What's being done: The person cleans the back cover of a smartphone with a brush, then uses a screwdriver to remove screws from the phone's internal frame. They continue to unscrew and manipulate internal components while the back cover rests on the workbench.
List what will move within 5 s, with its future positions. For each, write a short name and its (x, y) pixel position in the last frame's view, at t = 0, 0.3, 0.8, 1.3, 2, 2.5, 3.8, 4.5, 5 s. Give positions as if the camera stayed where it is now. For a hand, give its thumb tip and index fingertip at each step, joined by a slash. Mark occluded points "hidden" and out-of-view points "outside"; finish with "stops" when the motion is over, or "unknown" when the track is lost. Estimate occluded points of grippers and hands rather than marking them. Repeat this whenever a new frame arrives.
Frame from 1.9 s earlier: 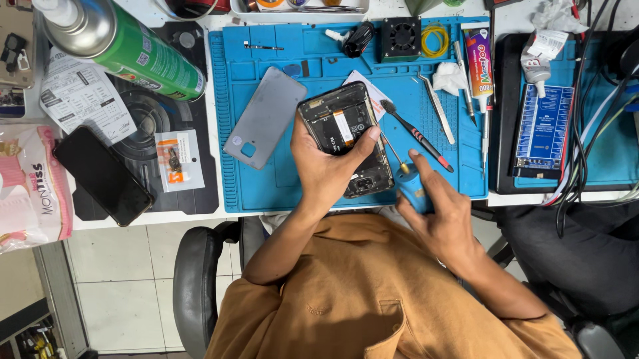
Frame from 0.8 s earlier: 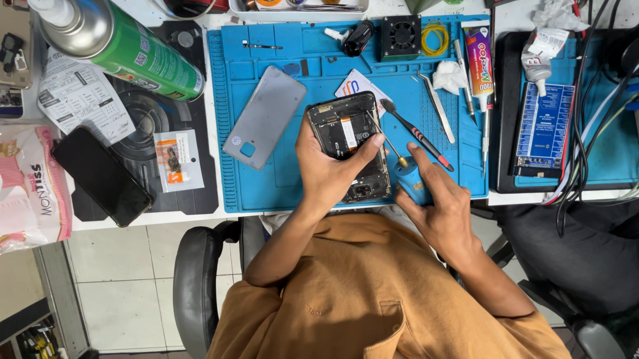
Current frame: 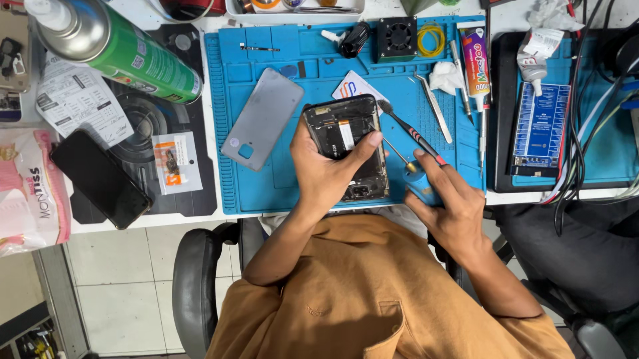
opened black smartphone: (347, 149) (350, 150) (349, 152) (346, 158) stops
blue-handled rotary tool: (421, 183) (424, 176) (434, 172) (448, 165) (439, 166) (438, 172) (438, 174) (436, 174) (442, 181)
left hand: (377, 134)/(354, 114) (379, 134)/(361, 116) (376, 130)/(360, 119) (372, 131)/(358, 120) (378, 131)/(364, 124) (381, 133)/(367, 131) (379, 137)/(362, 132) (379, 137)/(364, 135) (377, 139)/(362, 129)
right hand: (408, 190)/(422, 151) (412, 182)/(427, 141) (419, 183)/(429, 138) (433, 179)/(434, 136) (426, 181)/(425, 138) (422, 183)/(426, 138) (427, 188)/(427, 146) (422, 186)/(425, 142) (427, 194)/(434, 151)

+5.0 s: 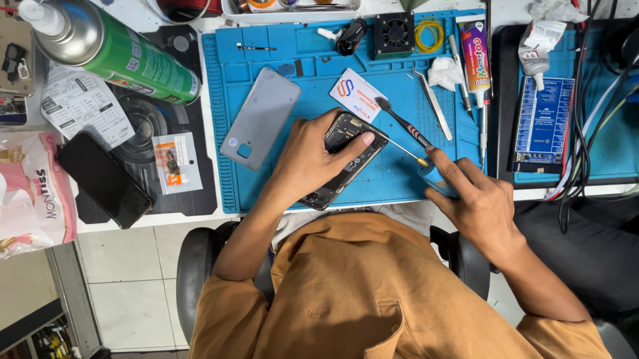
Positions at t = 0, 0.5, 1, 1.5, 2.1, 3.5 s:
blue-handled rotary tool: (440, 179) (434, 172) (433, 171) (441, 166) (443, 139) (463, 143)
left hand: (372, 137)/(358, 128) (375, 133)/(363, 126) (374, 138)/(358, 136) (373, 149)/(358, 136) (363, 177)/(370, 129) (337, 150)/(336, 98)
right hand: (426, 192)/(432, 149) (424, 185)/(423, 143) (422, 183)/(422, 141) (428, 176)/(438, 132) (431, 152)/(453, 131) (516, 51)/(510, 50)

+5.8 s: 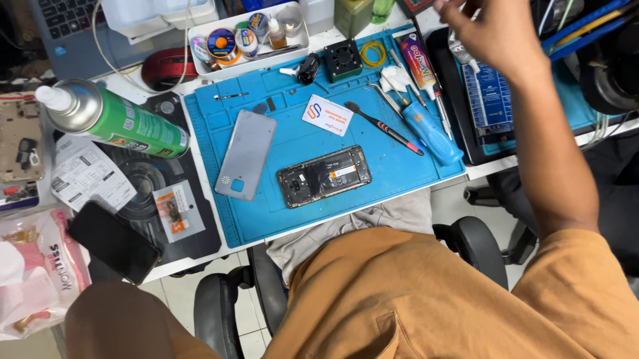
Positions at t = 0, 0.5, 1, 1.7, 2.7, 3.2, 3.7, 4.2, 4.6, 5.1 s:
opened black smartphone: (324, 177) (324, 177) (324, 177) (321, 166) (326, 166) stops
gray phone back cover: (246, 156) (246, 156) (246, 156) (246, 156) (246, 156) (246, 156) (246, 156) (246, 156) (246, 156) (258, 144)
small red precision screwdriver: hidden hidden hidden (436, 90) (374, 119) (369, 122) stops
left hand: (137, 199)/(84, 183) (138, 209)/(87, 195) (179, 204)/(120, 192) (347, 188)/(332, 133) (357, 184)/(352, 143) (357, 184)/(354, 143) (358, 188)/(347, 140) (348, 160)/(346, 134) (353, 151)/(354, 134) (278, 154)/(234, 110)

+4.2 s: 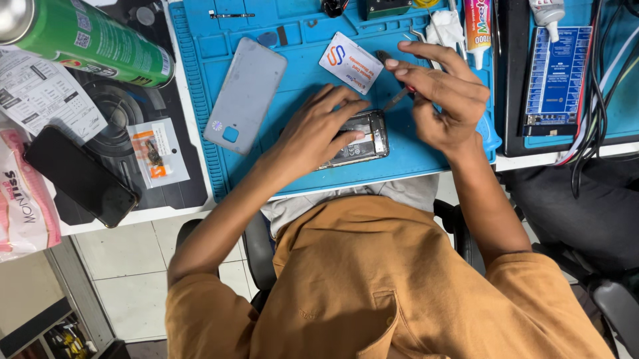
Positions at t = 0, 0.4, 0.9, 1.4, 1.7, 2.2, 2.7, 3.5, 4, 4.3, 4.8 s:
gray phone back cover: (246, 96) (246, 96) (254, 92) (306, 91) stops
small red precision screwdriver: (401, 96) (398, 100) (401, 100) (404, 98) (399, 94) (411, 91) (388, 115) (385, 109) (392, 105) (390, 101) (409, 101)
left hand: (362, 138)/(366, 106) (370, 127)/(376, 106) (278, 110)/(226, 47) (342, 113)/(345, 72) (371, 127)/(373, 107) (362, 117)/(360, 111) (323, 100)/(327, 94) (363, 123)/(368, 114) (368, 129)/(371, 116) (369, 130)/(371, 117) (359, 119)/(358, 112)
right hand: (405, 90)/(399, 69) (395, 93)/(393, 74) (395, 94)/(394, 79) (399, 94)/(397, 76) (386, 101)/(394, 70) (395, 95)/(414, 60) (372, 127)/(384, 99) (388, 101)/(380, 81) (389, 96)/(389, 83) (382, 105)/(388, 79) (394, 104)/(409, 74)

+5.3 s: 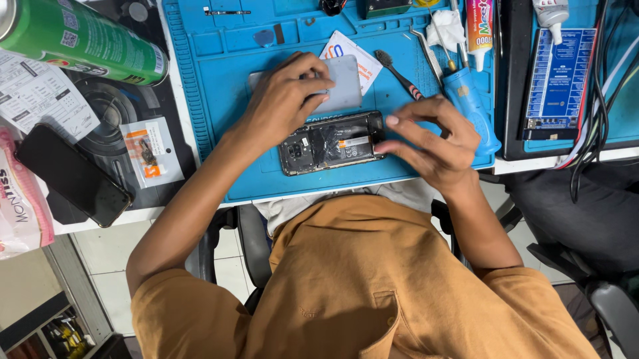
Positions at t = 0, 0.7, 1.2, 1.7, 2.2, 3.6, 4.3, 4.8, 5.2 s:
small red precision screwdriver: (393, 128) (392, 125) (391, 123) (392, 124) (400, 119) (403, 118) (402, 118) (406, 118) (410, 114)
left hand: (325, 99)/(332, 85) (361, 108)/(370, 95) (364, 115)/(375, 104) (364, 116)/(373, 108) (369, 119)/(376, 112) (375, 132)/(379, 122) (376, 137)/(380, 128) stops
right hand: (381, 140)/(393, 114) (394, 139)/(385, 130) (397, 127)/(390, 123) (399, 127)/(388, 121) (400, 122)/(391, 103) (400, 123)/(397, 102) (396, 120)/(397, 91) (404, 118)/(406, 89) (402, 118)/(416, 82)

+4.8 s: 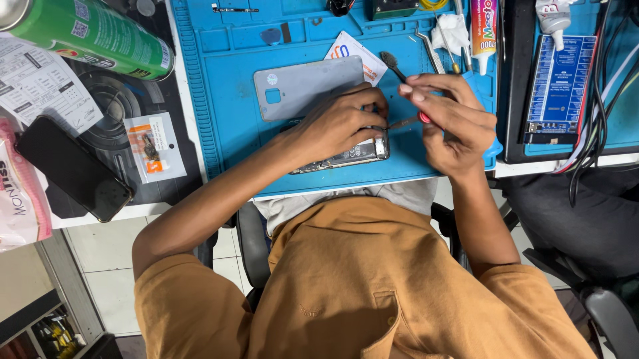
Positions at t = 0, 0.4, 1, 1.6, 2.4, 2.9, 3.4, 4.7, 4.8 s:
small red precision screwdriver: (412, 120) (416, 116) (422, 116) (413, 121) (393, 129) (394, 125) (401, 119) (413, 116) (413, 116)
left hand: (381, 139)/(384, 129) (381, 139)/(382, 131) (376, 129)/(375, 121) (378, 125)/(376, 119) (344, 93)/(340, 85) (335, 87)/(334, 83) (370, 147)/(376, 128) stops
right hand: (410, 119)/(414, 90) (407, 119)/(423, 84) (407, 122)/(437, 86) (397, 127)/(420, 96) (383, 134)/(389, 117) (394, 124)/(391, 100) (402, 115)/(399, 94) (393, 122)/(417, 88) (392, 123)/(416, 88)

